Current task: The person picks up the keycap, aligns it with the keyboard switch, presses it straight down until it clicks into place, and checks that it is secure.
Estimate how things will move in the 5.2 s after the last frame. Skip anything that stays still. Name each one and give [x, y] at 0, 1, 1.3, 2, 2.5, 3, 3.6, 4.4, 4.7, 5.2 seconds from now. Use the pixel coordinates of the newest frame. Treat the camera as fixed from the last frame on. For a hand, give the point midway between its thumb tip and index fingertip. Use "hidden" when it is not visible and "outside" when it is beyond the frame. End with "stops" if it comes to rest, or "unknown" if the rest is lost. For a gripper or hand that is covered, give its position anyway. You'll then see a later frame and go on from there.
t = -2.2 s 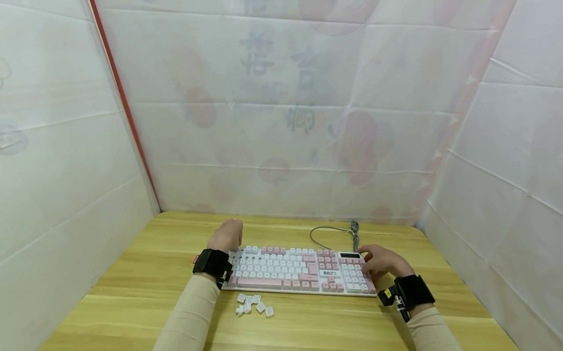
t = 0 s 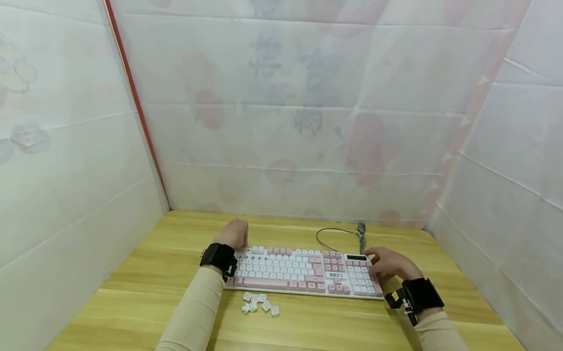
left hand: [245, 252] [243, 252] [242, 249] [249, 253] [254, 258] [256, 267] [261, 275] [269, 287] [274, 293] [276, 296]

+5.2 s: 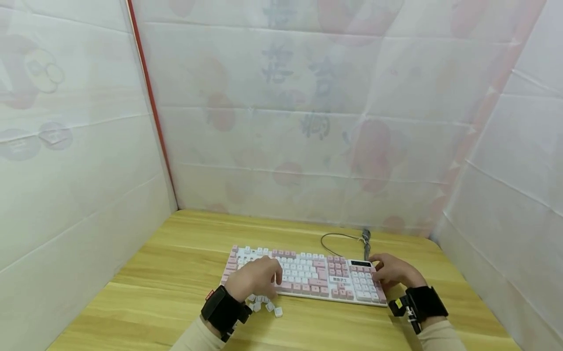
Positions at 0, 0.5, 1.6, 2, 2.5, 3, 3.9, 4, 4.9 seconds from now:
white keycap: [279, 311] [279, 311] [279, 314] hidden hidden hidden [279, 274] [278, 274] [274, 271]
left hand: [280, 297] [283, 302] [284, 313] [279, 314] [279, 314] [286, 308] [286, 282] stops

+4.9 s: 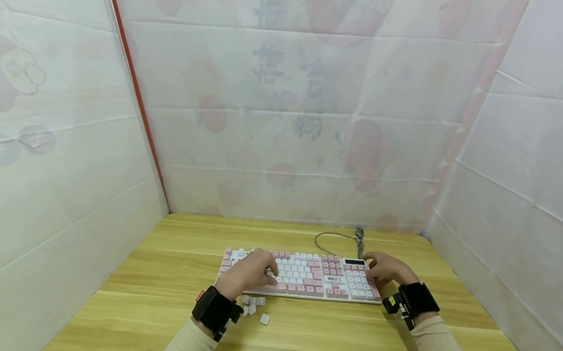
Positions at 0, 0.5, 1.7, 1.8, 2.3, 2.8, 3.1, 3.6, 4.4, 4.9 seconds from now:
white keycap: [269, 273] hidden [252, 262] [251, 261] [250, 260] [248, 255] [247, 253] [247, 248] stops
left hand: [282, 286] [277, 279] [258, 269] [257, 267] [255, 266] [253, 262] [251, 259] [251, 255] stops

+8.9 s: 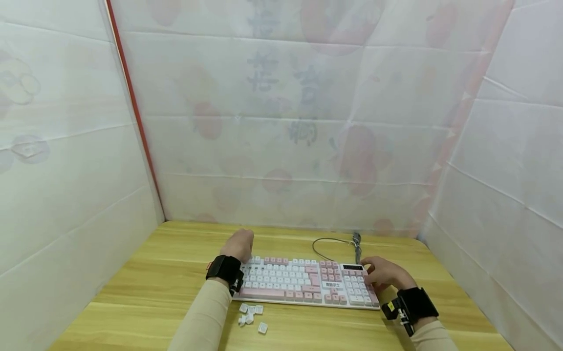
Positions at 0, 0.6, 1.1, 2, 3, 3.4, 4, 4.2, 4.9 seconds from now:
left hand: [247, 257] [248, 257] [250, 257] [248, 258] [254, 261] [258, 266] [264, 277] [267, 285] [267, 305]

